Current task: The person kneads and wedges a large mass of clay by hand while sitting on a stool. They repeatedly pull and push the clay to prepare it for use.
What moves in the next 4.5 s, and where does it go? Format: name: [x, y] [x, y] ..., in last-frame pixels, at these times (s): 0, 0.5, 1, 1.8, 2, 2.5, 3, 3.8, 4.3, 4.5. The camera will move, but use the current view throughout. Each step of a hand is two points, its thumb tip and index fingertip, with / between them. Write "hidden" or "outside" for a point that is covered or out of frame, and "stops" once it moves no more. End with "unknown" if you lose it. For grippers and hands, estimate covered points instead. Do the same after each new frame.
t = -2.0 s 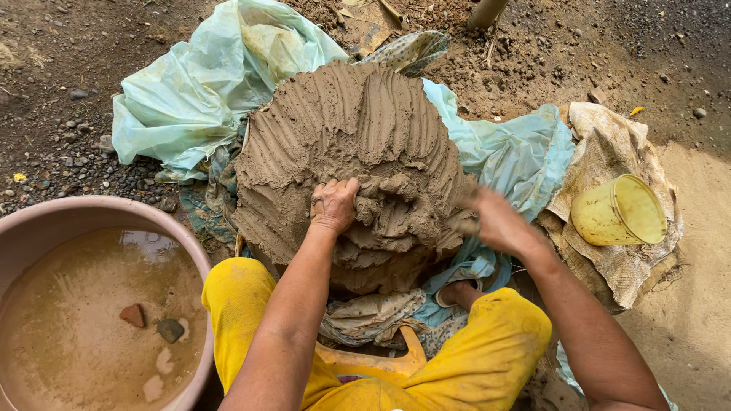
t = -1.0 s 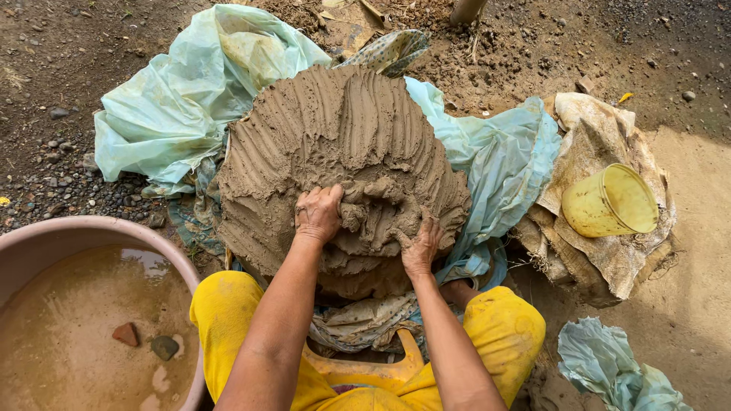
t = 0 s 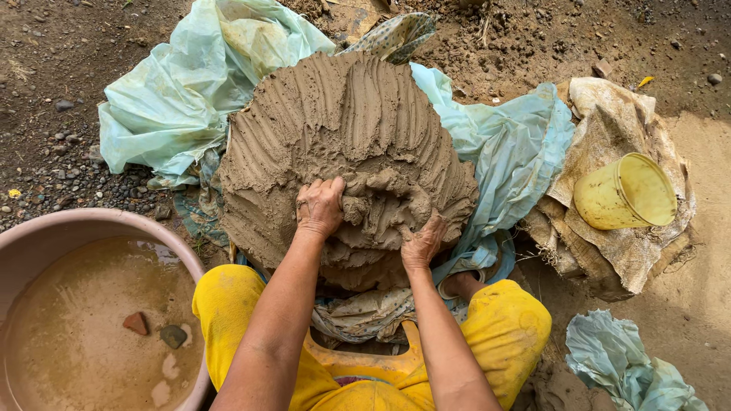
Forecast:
small lump of brown clay: [372, 194] [378, 194] [401, 231] [374, 196] [377, 220] [379, 196] [381, 183] stops
left hand: [330, 195]/[336, 191] [334, 193]/[341, 187] [376, 198]/[389, 187] [374, 172]/[337, 142] [377, 263]/[342, 197] [343, 193]/[348, 170] [337, 179]/[350, 169] [356, 185]/[354, 171] [351, 185]/[354, 171] [350, 184]/[353, 170]
right hand: [405, 227]/[435, 210] [427, 219]/[442, 210] [403, 272]/[412, 255] [395, 179]/[407, 152] [381, 261]/[406, 195] [394, 211]/[411, 179] [413, 212]/[428, 189] [392, 241]/[391, 223] [377, 260]/[385, 237] [382, 253]/[391, 232]

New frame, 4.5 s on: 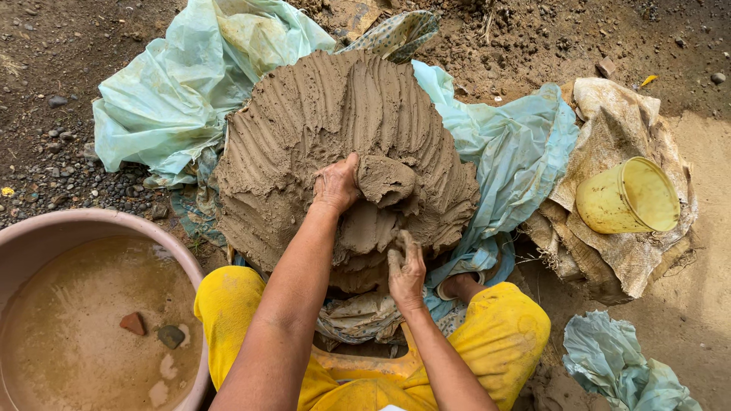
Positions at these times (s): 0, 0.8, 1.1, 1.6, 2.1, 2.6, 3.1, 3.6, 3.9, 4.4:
small lump of brown clay: [384, 180] [384, 182] [383, 183] [380, 182] [383, 181] [384, 180] [385, 180] [382, 226] [382, 218] [387, 184]
left hand: [350, 182]/[352, 168] [351, 183]/[352, 169] [354, 184]/[352, 169] [347, 188]/[351, 171] [348, 185]/[352, 169] [348, 183]/[351, 170] [354, 181]/[353, 168] [359, 260]/[349, 208] [352, 232]/[363, 193] [345, 177]/[355, 172]
right hand: [382, 253]/[392, 231] [393, 239]/[392, 225] [387, 239]/[385, 218] [381, 244]/[383, 225] [389, 262]/[382, 238] [382, 242]/[381, 220] [419, 203]/[423, 183] [385, 258]/[416, 208] [381, 243]/[415, 205] [419, 203]/[421, 174]

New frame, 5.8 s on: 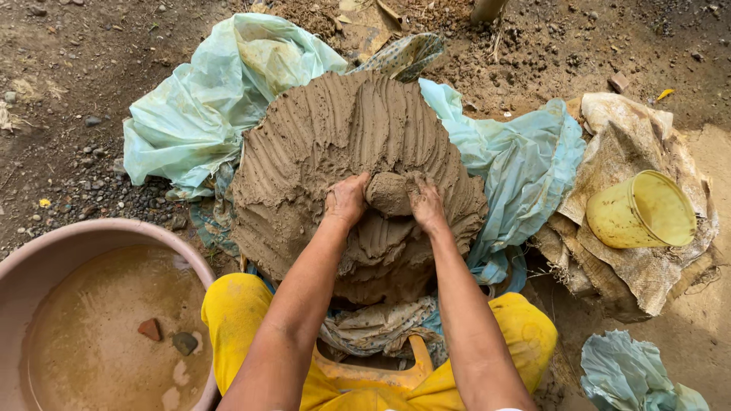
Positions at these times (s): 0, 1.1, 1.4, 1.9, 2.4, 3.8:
small lump of brown clay: [388, 194] [385, 219] [392, 201] [388, 244] [387, 239] [395, 202]
left hand: [358, 197]/[363, 190] [362, 213]/[367, 198] [356, 189]/[363, 193] [378, 276]/[363, 223] [371, 245]/[381, 216] [365, 198]/[374, 192]
right hand: [410, 195]/[419, 178] [406, 239]/[416, 206] [418, 210]/[418, 193] [387, 273]/[420, 227] [397, 260]/[414, 222] [378, 256]/[390, 234]

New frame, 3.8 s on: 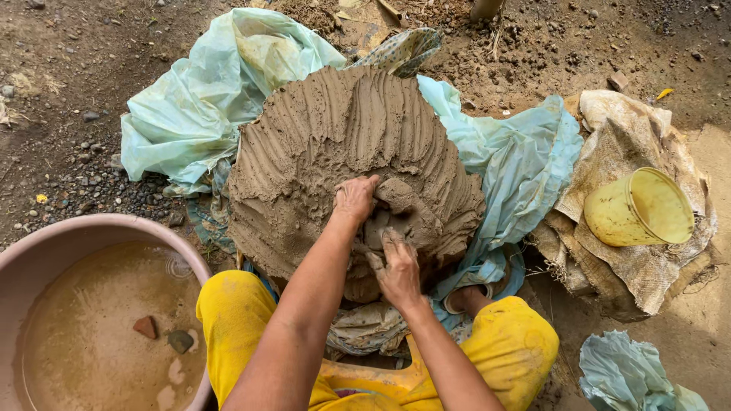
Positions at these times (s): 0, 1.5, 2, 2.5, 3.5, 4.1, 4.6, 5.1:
right hand: [375, 249]/[386, 227] [391, 248]/[387, 232] [389, 259]/[381, 238] [407, 353]/[408, 351] [423, 227]/[433, 212] [412, 229]/[433, 213] [399, 254]/[437, 221] [427, 230]/[439, 208]

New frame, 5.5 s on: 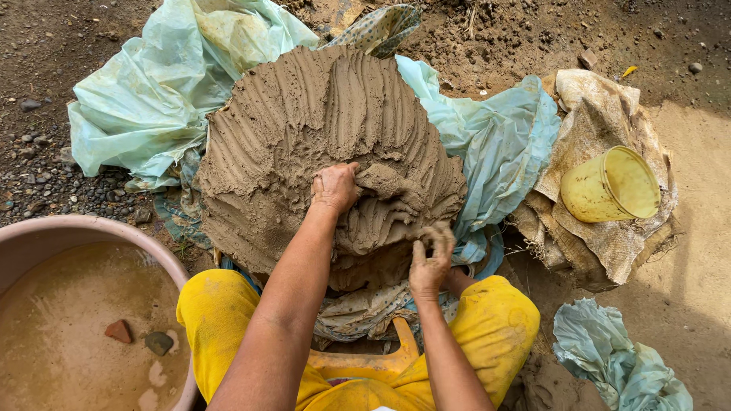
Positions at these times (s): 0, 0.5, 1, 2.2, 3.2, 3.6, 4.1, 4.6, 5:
small lump of brown clay: [384, 183] [383, 183] [385, 185] [381, 204] [405, 208] [373, 211] [371, 212] [379, 179] [377, 237]
left hand: [346, 179]/[355, 172] [343, 182]/[355, 172] [345, 180]/[356, 175] [355, 208]/[368, 194] [397, 235]/[420, 197] [379, 170]/[347, 135] [345, 215]/[353, 175] [350, 184]/[352, 173] [370, 254]/[365, 207]
right hand: [413, 241]/[424, 227] [385, 248]/[393, 237] [369, 281]/[373, 276] [378, 224]/[401, 184] [410, 199]/[412, 186] [392, 204]/[385, 187] [375, 246]/[389, 192] [400, 198]/[403, 176] [379, 255]/[396, 218]

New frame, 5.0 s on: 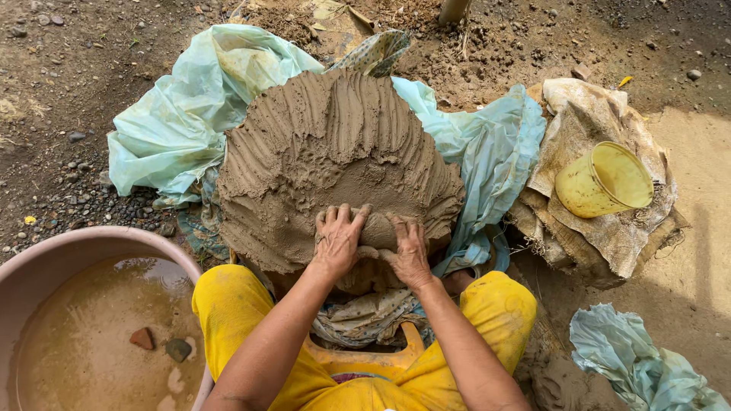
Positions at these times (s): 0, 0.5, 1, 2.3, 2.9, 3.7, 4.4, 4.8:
small lump of brown clay: [376, 231] [382, 186] [386, 184] [387, 180] [386, 181] [384, 179] [384, 180] [378, 208]
left hand: [370, 247]/[363, 202] [358, 181]/[365, 175] [353, 178]/[367, 172] [355, 168]/[365, 172] [351, 176]/[365, 171] [349, 175]/[364, 169] [364, 178]/[364, 177] [376, 210]/[361, 179]
right hand: [379, 249]/[394, 213] [398, 203]/[400, 179] [401, 203]/[419, 185] [370, 234]/[366, 218] [379, 240]/[372, 225] [401, 236]/[395, 220] [467, 147]/[457, 116] [390, 216]/[394, 191]

